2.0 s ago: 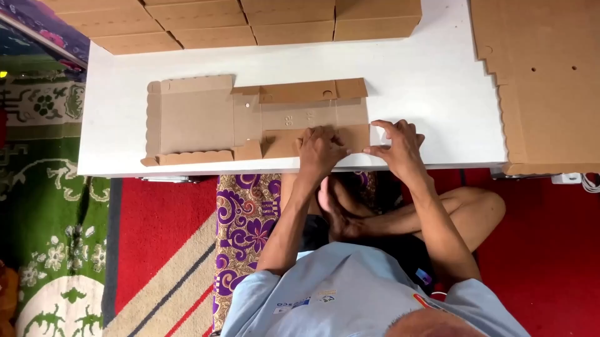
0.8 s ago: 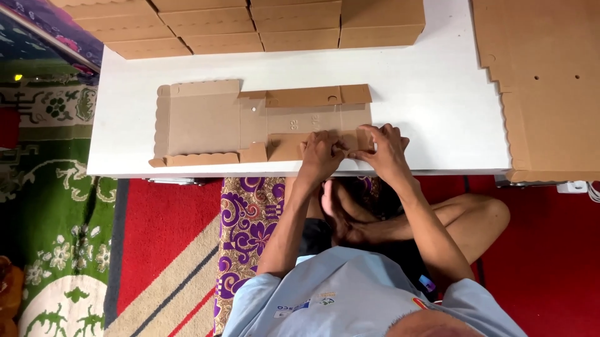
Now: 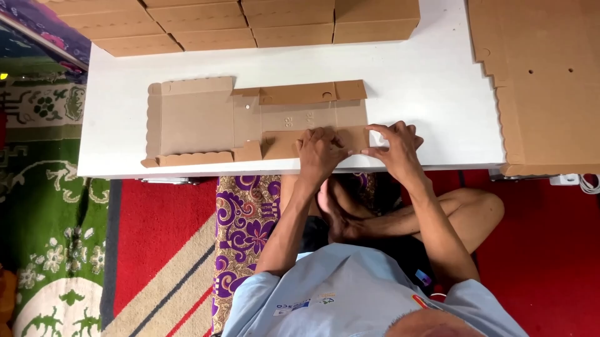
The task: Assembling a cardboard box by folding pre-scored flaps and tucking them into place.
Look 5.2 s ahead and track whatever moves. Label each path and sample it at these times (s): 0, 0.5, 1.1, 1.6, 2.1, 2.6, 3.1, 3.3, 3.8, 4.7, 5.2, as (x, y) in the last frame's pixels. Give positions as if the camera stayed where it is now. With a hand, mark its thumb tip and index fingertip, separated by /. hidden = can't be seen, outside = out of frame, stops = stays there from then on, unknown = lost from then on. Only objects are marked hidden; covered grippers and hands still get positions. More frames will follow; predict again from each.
left hand: (347, 153)/(341, 148) (341, 152)/(338, 148) (340, 153)/(340, 149) (336, 151)/(334, 150) (339, 153)/(339, 147) (344, 147)/(342, 141) (364, 147)/(354, 137) (364, 147)/(354, 135) (359, 144)/(350, 120) (359, 149)/(343, 116) (349, 147)/(349, 130)
right hand: (365, 151)/(368, 130) (350, 151)/(356, 129) (351, 152)/(360, 128) (345, 150)/(354, 125) (368, 150)/(373, 126) (358, 149)/(364, 126) (368, 148)/(368, 129) (366, 149)/(367, 128) (366, 149)/(366, 128) (365, 149)/(365, 128) (353, 147)/(362, 117)

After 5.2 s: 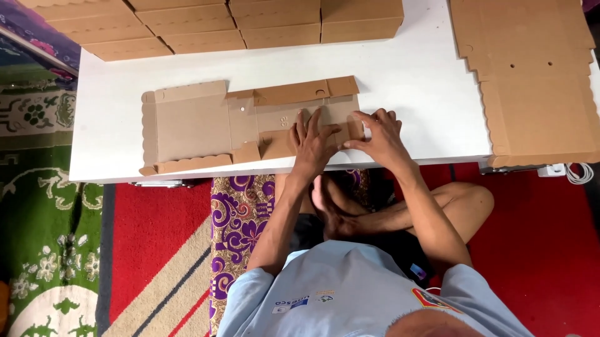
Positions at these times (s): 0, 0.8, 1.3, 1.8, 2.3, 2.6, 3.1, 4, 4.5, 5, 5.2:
brown cardboard box blank with scalloped lid: (250, 124) (249, 124) (252, 124) (248, 127) (248, 123) (254, 123) (252, 124) (247, 118) (246, 118) (250, 110) (250, 106)
left hand: (341, 146)/(340, 129) (334, 149)/(337, 129) (335, 150)/(340, 131) (335, 151)/(338, 131) (338, 148)/(337, 131) (339, 142)/(341, 132) (333, 144)/(338, 131) (321, 137)/(324, 127) (254, 149)/(240, 140) (221, 140)/(195, 131) (221, 135)/(188, 122)
right hand: (345, 145)/(353, 115) (360, 149)/(369, 113) (341, 148)/(347, 116) (347, 146)/(356, 117) (363, 147)/(369, 116) (347, 147)/(357, 114) (348, 147)/(355, 114) (340, 83)/(340, 78) (337, 106)/(338, 85) (344, 106)/(349, 91) (344, 108)/(348, 91)

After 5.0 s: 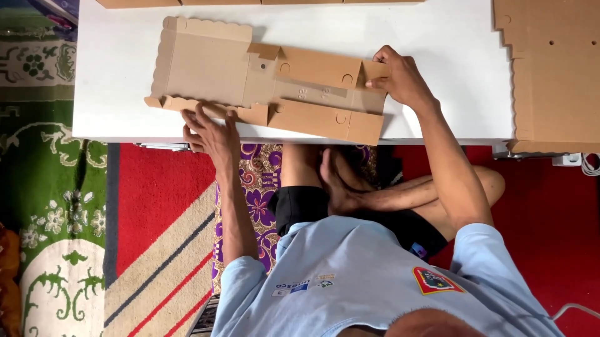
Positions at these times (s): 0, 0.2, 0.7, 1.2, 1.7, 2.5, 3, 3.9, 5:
brown cardboard box blank with scalloped lid: (265, 83) (265, 79) (264, 83) (259, 76) (300, 52) (358, 24) (362, 17) (360, 29) (357, 31)
left hand: (233, 115)/(205, 103) (232, 109)/(198, 93) (214, 94)/(179, 90) (215, 95)/(187, 90) (256, 46)/(253, 46) (318, 31)/(306, 6) (336, 97)/(335, 78) (319, 112)/(323, 105) (315, 123)/(319, 118)
right hand: (369, 84)/(377, 66) (369, 86)/(375, 67) (355, 88)/(361, 72) (366, 85)/(372, 78) (383, 91)/(401, 93) (370, 95)/(372, 76) (365, 99)/(373, 87) (411, 102)/(408, 98) (325, 119)/(338, 105)

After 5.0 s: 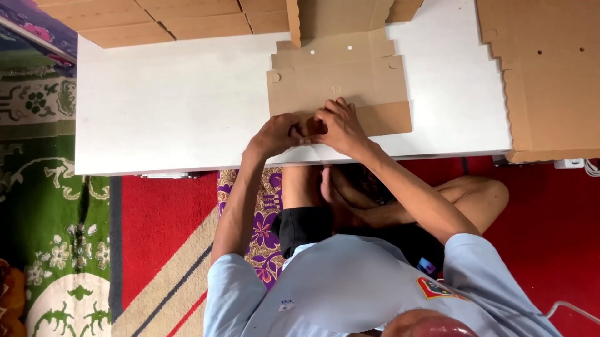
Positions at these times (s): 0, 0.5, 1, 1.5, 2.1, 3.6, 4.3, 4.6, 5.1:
right hand: (308, 139)/(320, 125) (365, 139)/(377, 128) (310, 139)/(316, 127) (307, 142)/(316, 130) (368, 140)/(378, 130) (361, 139)/(370, 127) (332, 140)/(339, 127) (301, 144)/(310, 130) (322, 138)/(332, 128)

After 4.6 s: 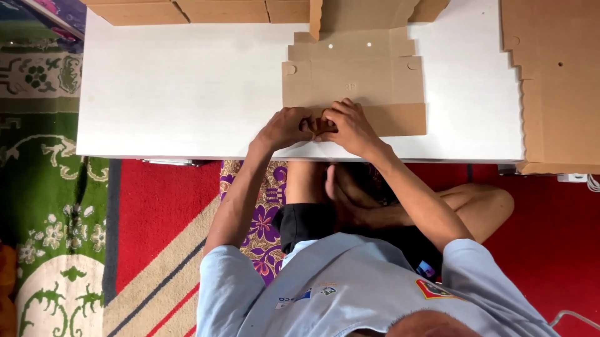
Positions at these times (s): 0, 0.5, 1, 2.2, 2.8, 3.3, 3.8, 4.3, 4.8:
right hand: (316, 140)/(326, 126) (337, 135)/(348, 125) (387, 138)/(396, 130) (337, 138)/(346, 125) (391, 144)/(401, 132) (313, 138)/(324, 123) (324, 146)/(334, 133) (386, 144)/(395, 133) (317, 142)/(328, 133)

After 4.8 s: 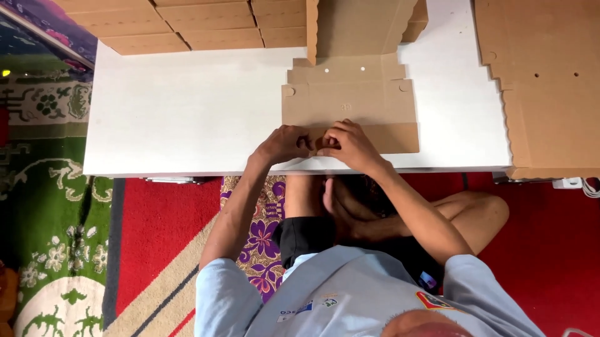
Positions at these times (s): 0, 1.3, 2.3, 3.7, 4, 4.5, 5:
right hand: (318, 155)/(328, 146) (376, 157)/(384, 151) (358, 157)/(366, 149) (365, 157)/(376, 149) (386, 156)/(395, 150) (314, 156)/(325, 144) (351, 158)/(362, 147)

